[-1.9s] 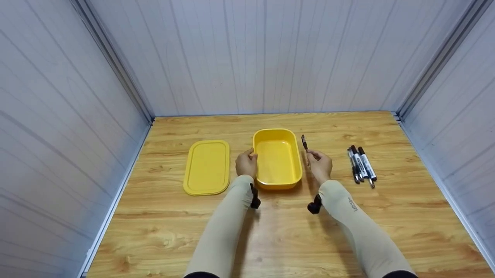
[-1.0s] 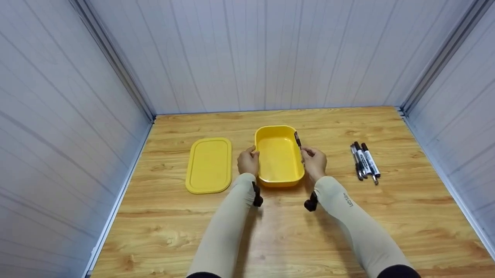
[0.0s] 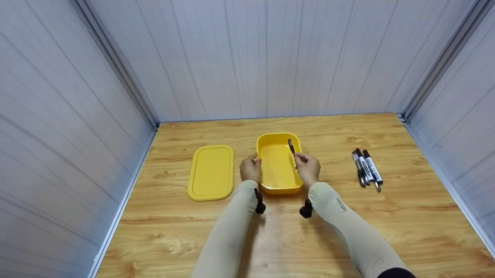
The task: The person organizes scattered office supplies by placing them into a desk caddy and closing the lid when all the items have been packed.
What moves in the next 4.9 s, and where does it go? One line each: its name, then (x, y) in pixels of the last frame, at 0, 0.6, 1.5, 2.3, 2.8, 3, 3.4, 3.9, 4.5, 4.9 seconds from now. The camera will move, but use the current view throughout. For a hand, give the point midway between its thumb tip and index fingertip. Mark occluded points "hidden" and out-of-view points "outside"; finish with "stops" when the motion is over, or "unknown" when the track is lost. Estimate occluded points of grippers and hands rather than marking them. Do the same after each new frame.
clear pen with black cap: (294, 154) (287, 154) (280, 158) (273, 163) (271, 164) (270, 166) (268, 168) (267, 167) stops
right hand: (292, 154) (285, 154) (278, 157) (272, 161) (270, 163) (269, 164) (267, 167) (266, 167) stops

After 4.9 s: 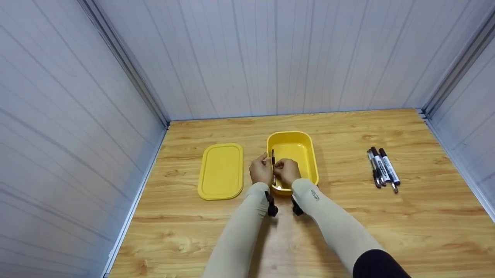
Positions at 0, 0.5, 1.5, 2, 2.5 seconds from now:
right hand: (272, 167) (274, 165) (301, 152) (312, 155) (335, 157)

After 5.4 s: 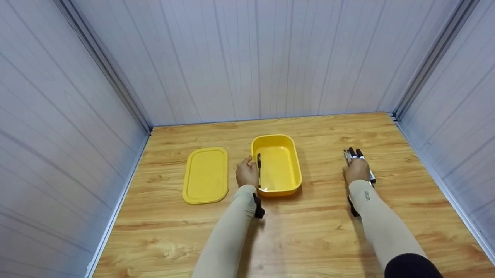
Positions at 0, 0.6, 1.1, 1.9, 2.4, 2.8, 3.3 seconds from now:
clear pen with black grip and cap: (349, 164) (345, 162) (341, 158) (334, 155) (328, 156) (324, 155) (319, 156)
right hand: (343, 167) (339, 158) (338, 153) (332, 151) (328, 150) (323, 150) (318, 152)

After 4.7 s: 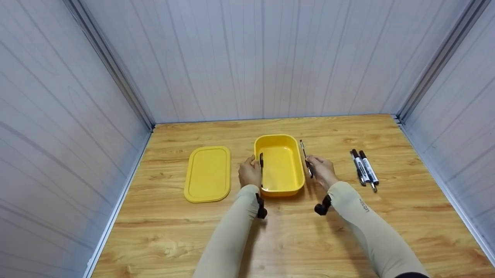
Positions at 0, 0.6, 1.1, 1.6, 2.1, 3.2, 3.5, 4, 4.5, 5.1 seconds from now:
clear pen with black grip and cap: (306, 158) (301, 159) (298, 158) (295, 157) (288, 157) (278, 160) (275, 162) (272, 165) (268, 168) (267, 170)
right hand: (302, 155) (298, 156) (296, 155) (292, 154) (286, 153) (275, 156) (272, 158) (270, 161) (266, 165) (264, 168)

